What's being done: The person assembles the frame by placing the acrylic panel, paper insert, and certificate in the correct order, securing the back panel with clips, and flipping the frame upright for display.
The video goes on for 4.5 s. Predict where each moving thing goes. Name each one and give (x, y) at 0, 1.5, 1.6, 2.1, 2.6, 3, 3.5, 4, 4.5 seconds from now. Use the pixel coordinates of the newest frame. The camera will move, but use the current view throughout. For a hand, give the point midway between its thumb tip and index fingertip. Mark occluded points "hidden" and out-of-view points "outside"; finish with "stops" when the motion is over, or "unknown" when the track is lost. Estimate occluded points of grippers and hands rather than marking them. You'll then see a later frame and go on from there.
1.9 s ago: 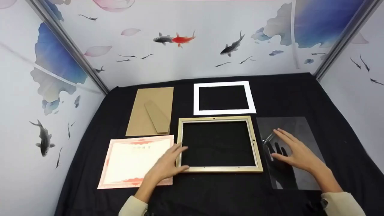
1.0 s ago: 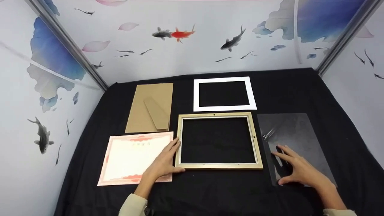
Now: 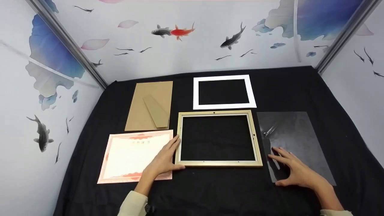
clear acrylic panel: hidden (294, 147) (294, 146) (294, 146) (294, 143) (294, 140) (295, 135) (294, 130) (294, 125)

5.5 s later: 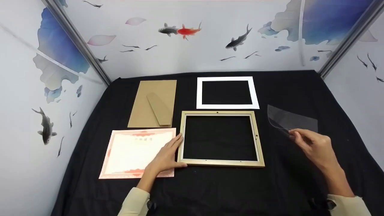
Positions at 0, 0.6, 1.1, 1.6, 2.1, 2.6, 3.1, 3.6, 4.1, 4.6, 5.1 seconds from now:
clear acrylic panel: (294, 123) (294, 122) (309, 111) (304, 112) (272, 117) (248, 127) (240, 134) (238, 132) (226, 130) (221, 130) (218, 129)
right hand: (295, 134) (297, 134) (330, 116) (361, 100) (321, 100) (288, 105) (280, 112) (277, 111) (260, 108) (255, 111) (256, 126)

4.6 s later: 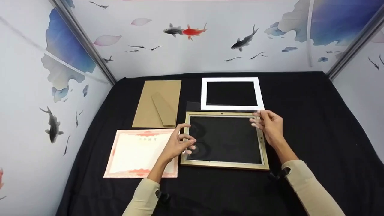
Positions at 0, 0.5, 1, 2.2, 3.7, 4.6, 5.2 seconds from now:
right hand: (261, 113) (261, 129) (261, 133) (261, 135) (264, 137) stops

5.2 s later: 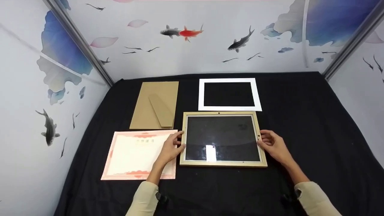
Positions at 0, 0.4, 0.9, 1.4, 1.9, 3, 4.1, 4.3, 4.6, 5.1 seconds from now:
white paper mat insert: (229, 94) (229, 94) (229, 94) (229, 94) (229, 94) (231, 93) (239, 92) (237, 94) (234, 96) (230, 103)
right hand: (261, 137) (267, 129) (266, 118) (262, 111) (260, 110) (258, 108) (268, 116) (267, 118) (264, 121) (261, 126)

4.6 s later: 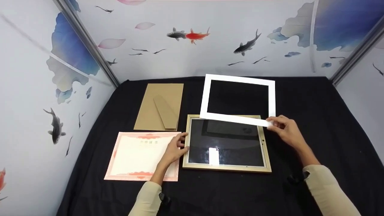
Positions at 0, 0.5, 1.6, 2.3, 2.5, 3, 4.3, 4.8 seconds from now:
white paper mat insert: (239, 100) (235, 106) (229, 126) (226, 134) stops
right hand: (270, 125) (266, 130) (263, 148) (262, 156) (260, 157) (258, 157) (263, 142) (263, 140)

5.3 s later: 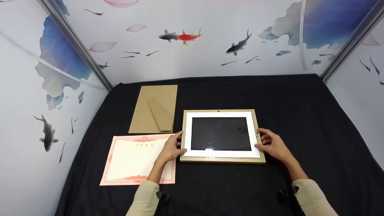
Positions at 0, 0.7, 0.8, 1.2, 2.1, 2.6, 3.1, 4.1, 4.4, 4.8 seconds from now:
left hand: (187, 141) (188, 141) (188, 141) (178, 139) (160, 139) (161, 136) (157, 136) (123, 147) (117, 152) (114, 157)

